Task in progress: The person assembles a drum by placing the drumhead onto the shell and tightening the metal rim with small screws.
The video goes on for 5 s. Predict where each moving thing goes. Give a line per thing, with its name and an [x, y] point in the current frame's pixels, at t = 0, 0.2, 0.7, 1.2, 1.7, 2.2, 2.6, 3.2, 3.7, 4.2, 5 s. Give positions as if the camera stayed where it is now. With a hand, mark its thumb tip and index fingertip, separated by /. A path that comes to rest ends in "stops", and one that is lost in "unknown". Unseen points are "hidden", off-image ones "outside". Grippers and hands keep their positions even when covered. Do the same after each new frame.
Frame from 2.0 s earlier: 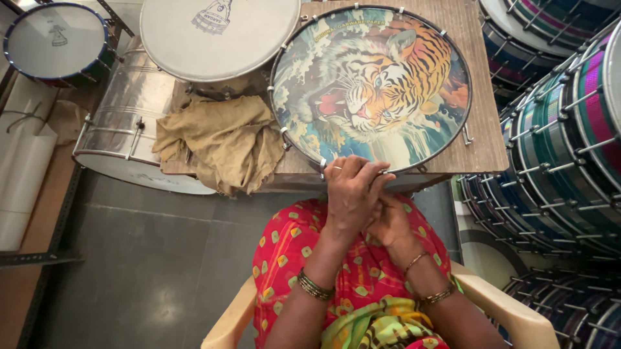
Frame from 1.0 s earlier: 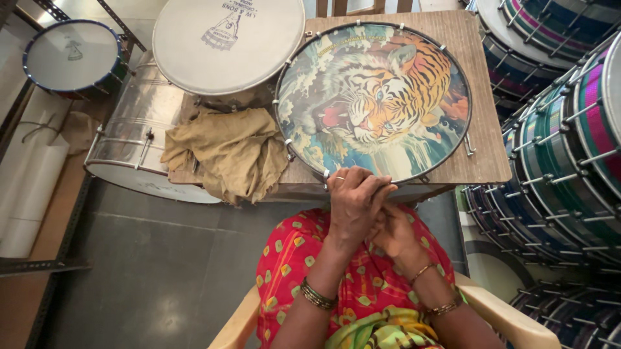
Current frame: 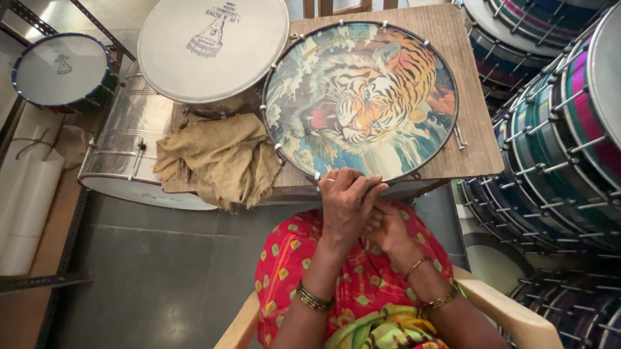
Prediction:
tan cloth: [220, 158] [220, 158] [220, 158] [220, 158] [220, 158] [220, 158] [220, 158] [213, 156] [212, 159] [141, 147] outside
left hand: [383, 185]/[377, 177] [385, 186]/[379, 177] [385, 186]/[379, 177] [385, 187]/[379, 177] [384, 186]/[377, 177] [383, 186]/[376, 178] [385, 187]/[376, 179] [259, 164]/[213, 144] [228, 167]/[219, 155] [128, 175]/[111, 166] outside
right hand: [377, 193]/[377, 206] [379, 196]/[376, 204] [378, 195]/[377, 205] [377, 192]/[377, 205] [378, 196]/[376, 204] [377, 194]/[376, 203] [379, 202]/[370, 201] [378, 197]/[370, 202] [374, 198]/[365, 202] [372, 201]/[365, 203] [365, 208]/[360, 211]

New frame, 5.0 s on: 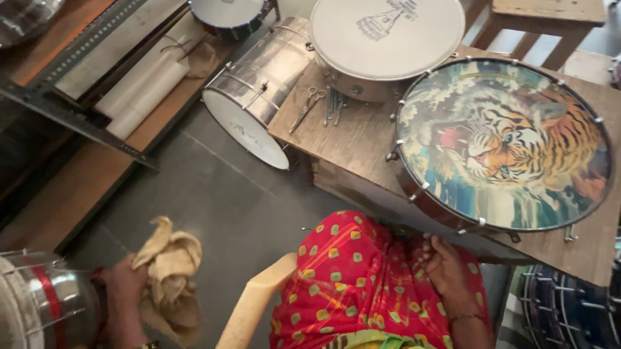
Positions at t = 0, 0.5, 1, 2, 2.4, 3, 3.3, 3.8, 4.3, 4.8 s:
drum with tiger-print head: [504, 145] [504, 145] [504, 145] [504, 145] [504, 145] [504, 145] [504, 145] [504, 145] [496, 136] [480, 135]
tan cloth: [172, 276] [215, 189] [358, 43] [368, 39] stops
white-handled scissors: [309, 107] [309, 107] [309, 107] [288, 148] [323, 209] [378, 242] [390, 228] [587, 278] outside [579, 258]
left hand: [147, 253]/[141, 245] [188, 164]/[184, 161] outside [275, 158]/[271, 161] [294, 189]/[291, 189] [346, 191]/[346, 193] [349, 179]/[353, 185] [497, 199]/[501, 210] [558, 245]/[554, 212] [495, 207]/[537, 189]
right hand: [437, 237]/[429, 236] [431, 235]/[424, 233] [429, 239]/[422, 236] [422, 233]/[414, 232] [411, 237]/[403, 235] [379, 284]/[394, 244] [417, 260]/[414, 242] outside outside [577, 280]/[592, 270]

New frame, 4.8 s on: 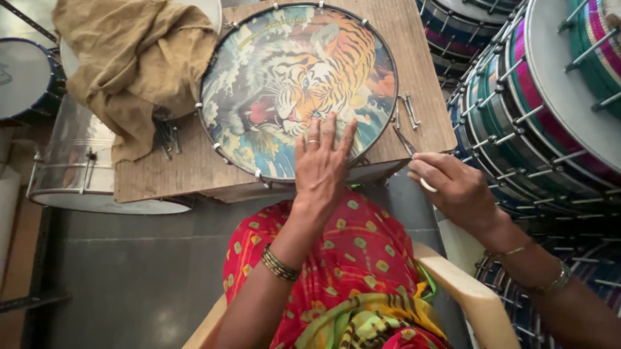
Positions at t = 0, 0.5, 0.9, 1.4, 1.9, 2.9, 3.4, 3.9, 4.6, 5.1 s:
white-handled scissors: [412, 155] [405, 148] [410, 120] [407, 91] [412, 69] [468, 74] hidden hidden hidden hidden
left hand: [337, 152]/[352, 118] [356, 168]/[355, 119] [357, 155]/[366, 123] [358, 155]/[369, 124] [352, 157]/[368, 126] [311, 166]/[333, 141] [301, 167]/[327, 144] [313, 177]/[316, 144] [273, 171]/[272, 158] [247, 162]/[249, 147]
right hand: [413, 179]/[414, 165] [402, 170]/[402, 159] [406, 123]/[412, 119] [398, 79]/[402, 84] [406, 41]/[407, 57] [491, 48]/[477, 56] unknown

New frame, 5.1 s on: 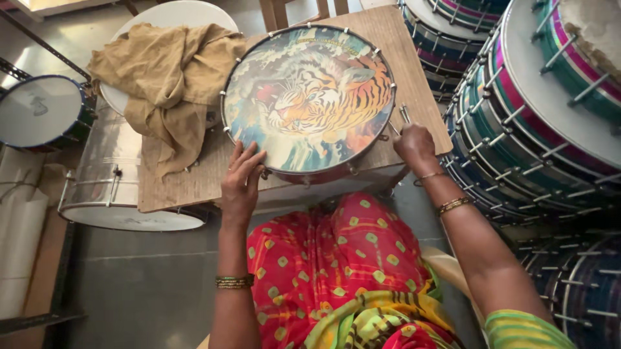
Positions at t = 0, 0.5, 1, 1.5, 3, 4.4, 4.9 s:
long metal screw: [394, 129] [417, 101] [310, 122] [301, 123] [301, 120] [307, 142] [315, 192]
left hand: [261, 167]/[264, 153] [270, 169]/[268, 155] [304, 119]/[308, 105] [297, 113]/[295, 109] [295, 110]/[292, 113] [323, 148]/[314, 144] [289, 194]/[295, 191]
right hand: [397, 139]/[403, 138] [423, 110]/[420, 112] [322, 125]/[317, 123] [320, 136]/[320, 101] [323, 125]/[323, 94] [321, 138]/[321, 132] [330, 187]/[329, 177]

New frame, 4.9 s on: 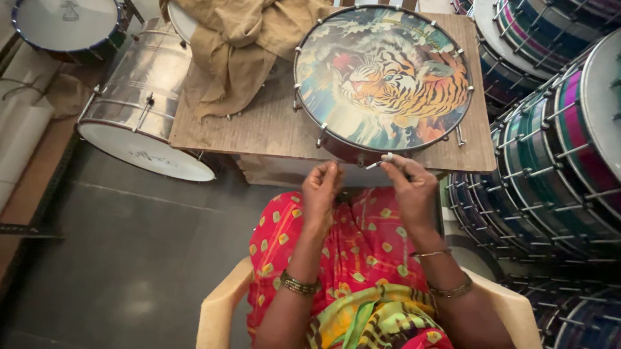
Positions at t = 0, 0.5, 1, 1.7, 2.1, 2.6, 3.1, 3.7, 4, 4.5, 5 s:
long metal screw: [376, 164] [367, 164] [362, 161] [361, 157] hidden hidden hidden hidden hidden hidden hidden
left hand: [333, 164]/[337, 164] [347, 169]/[355, 167] [349, 172]/[355, 172] [361, 152]/[361, 139] [372, 154]/[377, 142] [368, 151]/[369, 140] [376, 152]/[375, 141] [379, 152]/[376, 139] [378, 152]/[377, 140] [380, 154]/[379, 141] [384, 151]/[382, 140]
right hand: [385, 165]/[387, 156] [373, 166]/[375, 158] [371, 163]/[370, 163] [363, 194]/[363, 188] [363, 187]/[357, 188] [363, 183]/[359, 178] [364, 178]/[357, 170] [366, 177]/[357, 171] [367, 176]/[356, 170] [370, 173]/[354, 165] [373, 172]/[359, 163]

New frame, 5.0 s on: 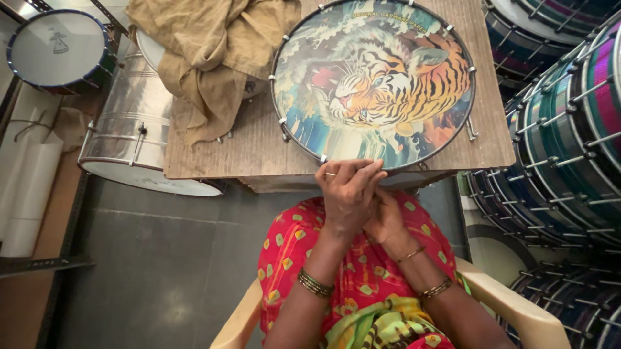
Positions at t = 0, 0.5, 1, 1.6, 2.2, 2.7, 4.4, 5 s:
drum with tiger-print head: [373, 84] [373, 85] [372, 86] [371, 87] [370, 85] [372, 88] [363, 113] [365, 114]
left hand: [383, 173]/[380, 161] [383, 173]/[380, 161] [383, 173]/[381, 161] [384, 174]/[382, 161] [384, 173]/[381, 160] [384, 175]/[382, 164] [378, 182]/[371, 173] [381, 185]/[375, 179]
right hand: [378, 182]/[362, 172] [381, 183]/[362, 171] [379, 181]/[359, 170] [378, 180]/[359, 172] [382, 184]/[372, 186] [378, 184]/[361, 177] unknown

